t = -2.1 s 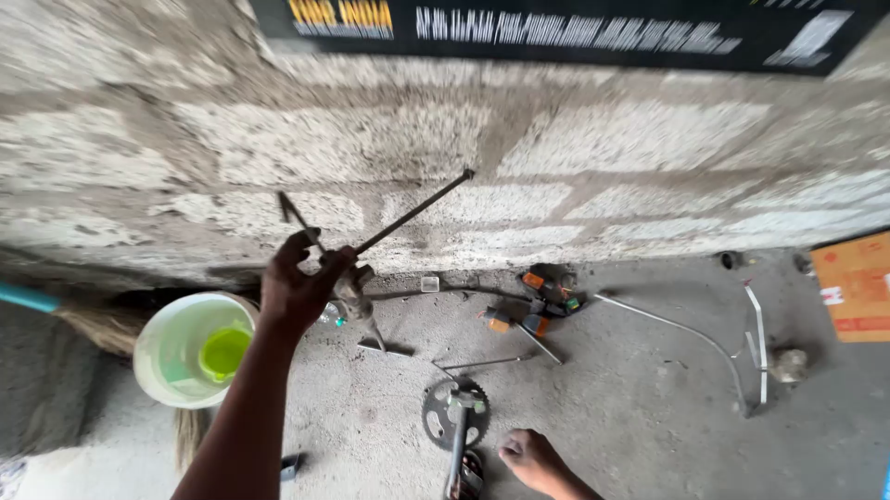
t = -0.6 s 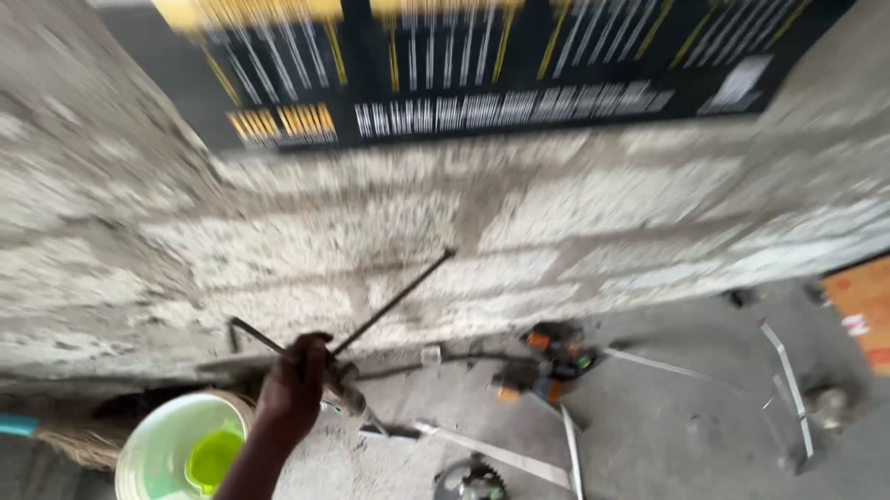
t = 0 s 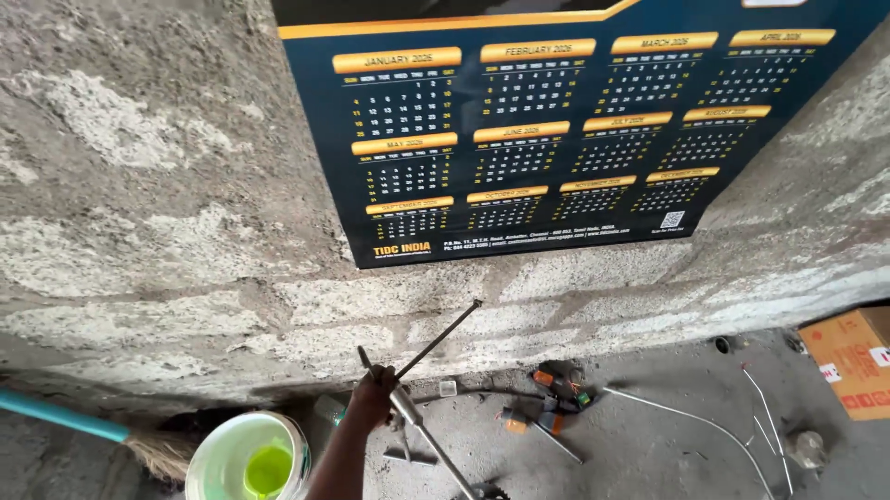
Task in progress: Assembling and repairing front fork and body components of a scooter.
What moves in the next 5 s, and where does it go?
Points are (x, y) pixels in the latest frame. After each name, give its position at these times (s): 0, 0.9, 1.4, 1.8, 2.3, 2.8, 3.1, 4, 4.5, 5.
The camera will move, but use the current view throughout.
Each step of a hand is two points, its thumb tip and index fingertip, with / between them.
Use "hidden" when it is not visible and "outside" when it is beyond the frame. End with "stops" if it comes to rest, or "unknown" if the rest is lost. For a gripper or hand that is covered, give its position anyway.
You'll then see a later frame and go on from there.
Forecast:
dirty fork outer tube: (385, 411) (395, 399) (404, 426) (398, 388) (396, 404) (407, 426) (392, 406) (404, 404) (395, 400) (399, 389)
silver T-handle socket wrench: hidden (474, 441) (500, 478) (500, 415) (507, 386) (528, 362) (507, 402) (511, 329) (508, 352) (539, 399)
L-shaped Allen key: (364, 358) (382, 357) hidden hidden hidden hidden hidden hidden hidden (401, 315)
left hand: (392, 371)/(394, 380) (375, 307)/(381, 298) (425, 350)/(424, 379) (424, 308)/(408, 340) (412, 321)/(405, 351) (427, 334)/(424, 365) (411, 326)/(406, 358) (411, 322)/(404, 333) (412, 312)/(405, 332) (407, 315)/(406, 321)

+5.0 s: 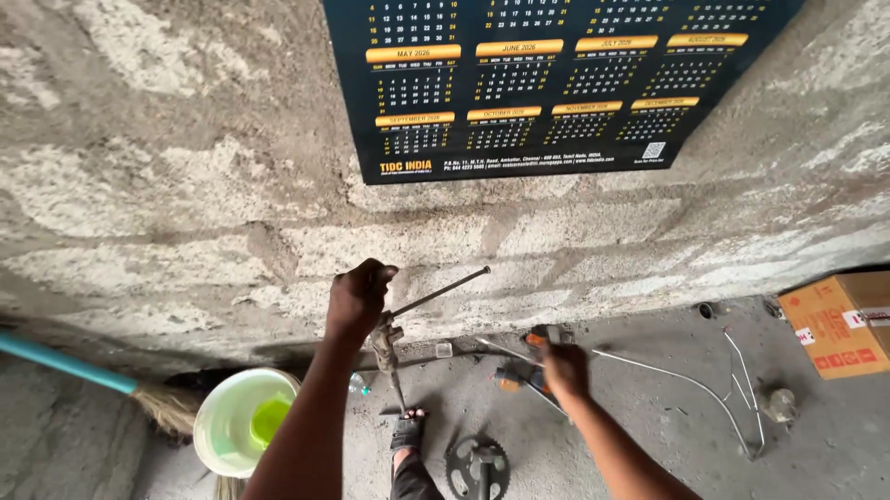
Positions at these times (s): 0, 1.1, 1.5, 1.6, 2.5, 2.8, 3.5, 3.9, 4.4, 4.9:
silver T-handle socket wrench: (521, 356) (424, 355) (403, 363) (405, 356) (403, 351) (403, 350) (405, 352) (406, 350) (405, 351) (400, 343)
long dark axle bolt: (439, 292) (439, 292) (447, 301) (451, 301) (456, 315) (453, 314) (455, 313) (453, 312) (455, 313) (448, 306)
L-shaped Allen key: (385, 274) (396, 286) (358, 268) (367, 268) (373, 301) (375, 313) (378, 314) (373, 314) (374, 307) (365, 308)
left hand: (390, 271)/(389, 278) (403, 284)/(381, 306) (364, 262)/(365, 304) (363, 265)/(361, 301) (387, 288)/(366, 317) (366, 314)/(370, 300) (363, 318)/(379, 307) (378, 268)/(361, 282) (380, 305)/(350, 303) (363, 322)/(370, 292)
right hand: (545, 338)/(539, 361) (407, 361)/(401, 311) (389, 355)/(390, 330) (388, 355)/(393, 327) (388, 352)/(393, 314) (392, 352)/(398, 315) (396, 355)/(399, 326) (397, 356)/(397, 317) (390, 356)/(400, 319) (385, 350)/(396, 314)

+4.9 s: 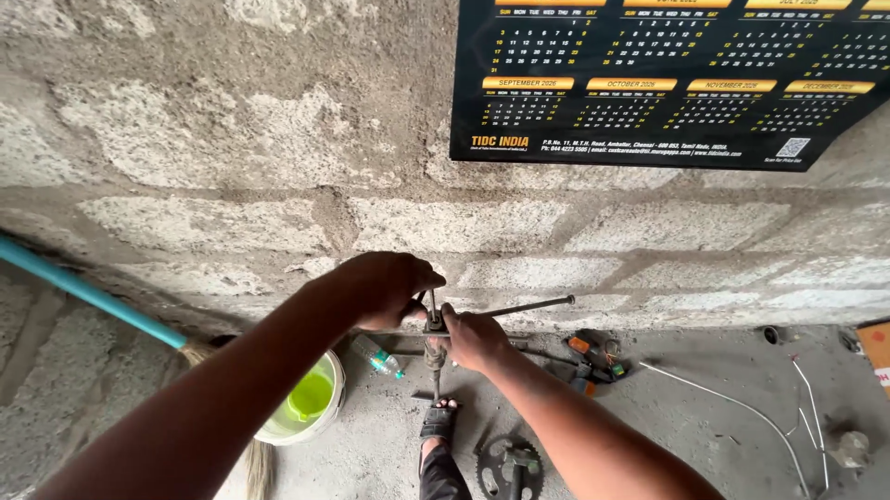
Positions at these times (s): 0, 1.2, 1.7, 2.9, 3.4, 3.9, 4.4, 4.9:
dirty fork outer tube: (435, 343) (437, 349) (436, 347) hidden (440, 353) (435, 361) stops
silver T-handle socket wrench: (452, 336) (452, 337) (455, 337) hidden (453, 352) (453, 358) stops
long dark axle bolt: (526, 307) (529, 308) (529, 313) (523, 319) (523, 318) (512, 319) stops
L-shaped Allen key: (432, 296) hidden (437, 302) hidden (443, 307) (448, 312) (429, 323) (426, 324)
left hand: (429, 311)/(438, 279) (456, 275)/(431, 301) (456, 295)/(438, 283) (451, 283)/(438, 302) (440, 327)/(435, 306) (455, 322)/(437, 314) (438, 317)/(406, 314) (420, 319)/(422, 303)
right hand: (435, 341)/(450, 304) (439, 341)/(451, 304) (440, 343)/(454, 306) (448, 348)/(450, 332) (465, 358)/(453, 319) (462, 361)/(452, 328) (454, 370)/(448, 324) (452, 369)/(451, 325)

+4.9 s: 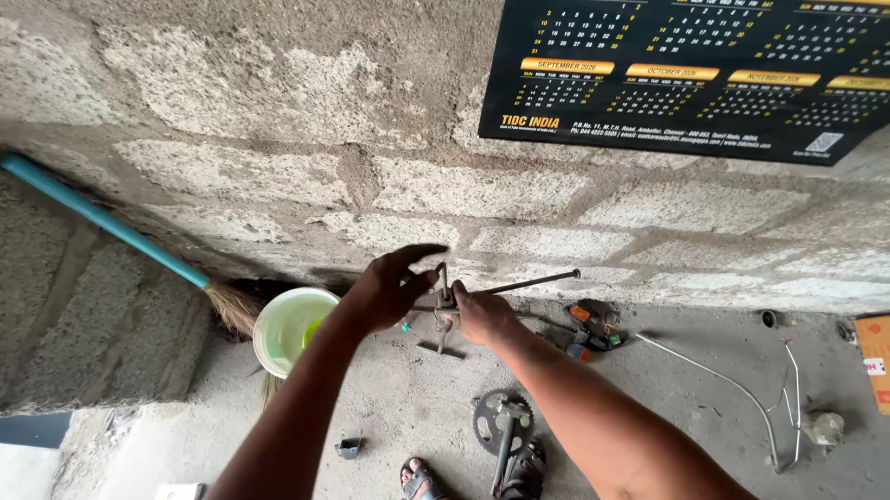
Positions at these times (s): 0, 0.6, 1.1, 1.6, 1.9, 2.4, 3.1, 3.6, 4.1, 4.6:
dirty fork outer tube: (445, 311) (443, 307) (465, 308) (440, 314) (444, 326) (442, 319) (444, 319) (442, 320) (441, 324) (448, 331)
silver T-handle socket wrench: (456, 312) (458, 316) (463, 320) (467, 324) (487, 328) (491, 331) (493, 332) (490, 330) (488, 335) (536, 338)
long dark axle bolt: (526, 283) (526, 286) (530, 287) (525, 294) (523, 294) (521, 294) (524, 293) (525, 292) (535, 299) hidden
L-shaped Allen key: (442, 274) (443, 275) (442, 275) (440, 275) (440, 275) (420, 271) (434, 285) (432, 284) (410, 288) (437, 301)
left hand: (437, 269)/(440, 255) (429, 239)/(428, 227) (459, 266)/(459, 255) (430, 252)/(429, 279) (445, 288)/(439, 276) (437, 286)/(435, 280) (439, 286)/(442, 288) (438, 291)/(445, 291) (424, 292)/(420, 293) (449, 317)/(441, 308)
right hand: (460, 319)/(463, 279) (458, 321)/(458, 281) (464, 323)/(470, 315) (455, 332)/(453, 286) (451, 328)/(457, 301) (448, 331)/(452, 287) (447, 334)/(452, 290) (447, 333)/(455, 289) (464, 343)/(453, 302) (539, 347)/(540, 346)

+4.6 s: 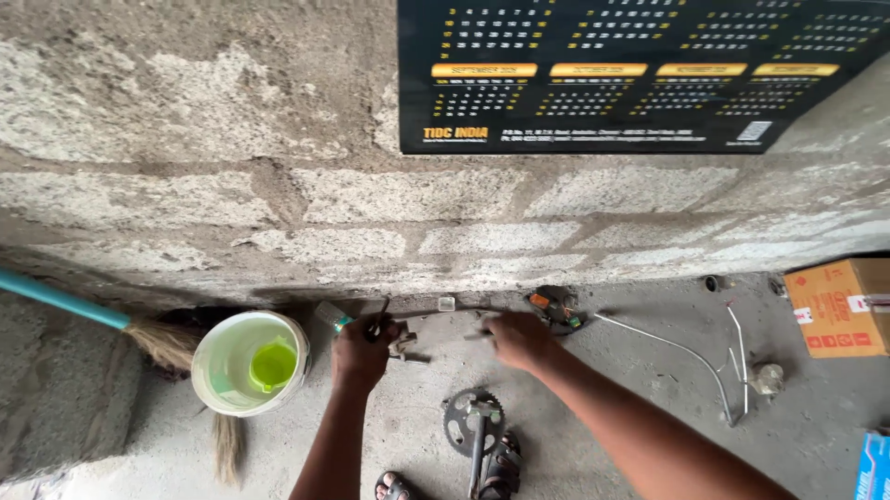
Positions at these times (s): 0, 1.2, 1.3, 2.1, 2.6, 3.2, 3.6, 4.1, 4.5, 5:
dirty fork outer tube: (398, 340) (402, 337) (401, 337) (393, 330) (383, 319) (401, 281) (416, 292) (403, 278) (424, 217) (525, 305)
chrome fork inner tube: hidden hidden hidden hidden hidden hidden (404, 319) (395, 307) (401, 261) (403, 263)
long T-handle holding rod: (412, 358) (412, 358) (412, 358) (412, 358) (412, 358) (412, 358) (412, 358) (412, 358) (434, 405) (441, 416)
silver T-handle socket wrench: (489, 333) (532, 415) (519, 399) (504, 356) stops
left hand: (396, 326)/(388, 318) (396, 319)/(389, 314) (397, 320)/(389, 312) (386, 318)/(367, 311) (399, 466)/(388, 465) unknown
right hand: (493, 342)/(494, 340) (542, 418)/(545, 416) (533, 405)/(537, 403) (386, 356)/(391, 298) (374, 336)/(388, 306) (393, 292)/(400, 271) (404, 298)/(407, 277) (387, 298)/(398, 298) (413, 230)/(423, 221) (516, 293)/(520, 292)

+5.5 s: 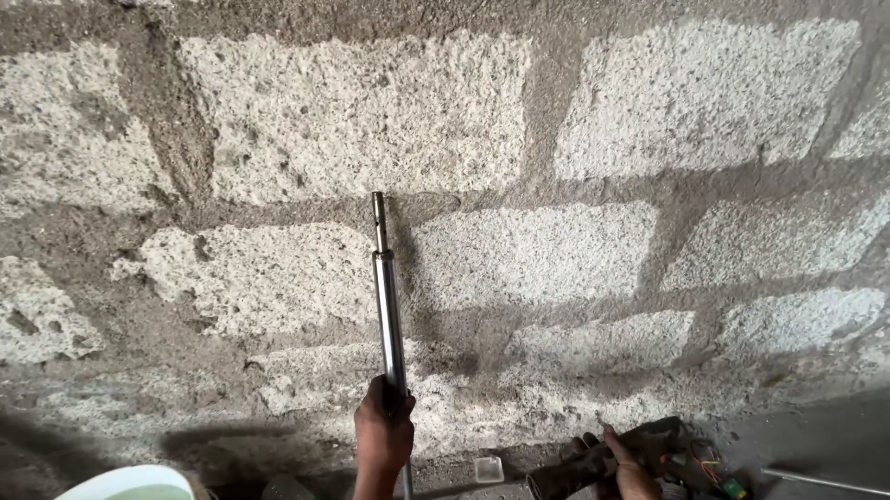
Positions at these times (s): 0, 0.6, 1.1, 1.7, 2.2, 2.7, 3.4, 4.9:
dirty fork outer tube: (601, 461) (608, 470) (599, 468) (596, 467) (598, 471) (603, 471) (604, 464) (632, 460)
chrome fork inner tube: (388, 319) (389, 314) (390, 311) (386, 308) (385, 309) (389, 314) (382, 302) (394, 306)
left hand: (413, 395)/(403, 388) (411, 391)/(402, 383) (403, 392)/(404, 385) (406, 393)/(401, 383) (419, 392)/(394, 391) (408, 395)/(398, 385) (409, 384)/(388, 371) outside/(642, 423)
right hand: (611, 429)/(599, 438) (613, 457)/(604, 439) (623, 448)/(602, 434) (611, 432)/(587, 442) (618, 439)/(611, 438) (613, 466)/(615, 437) (631, 428)/(609, 434) (634, 436)/(616, 433)

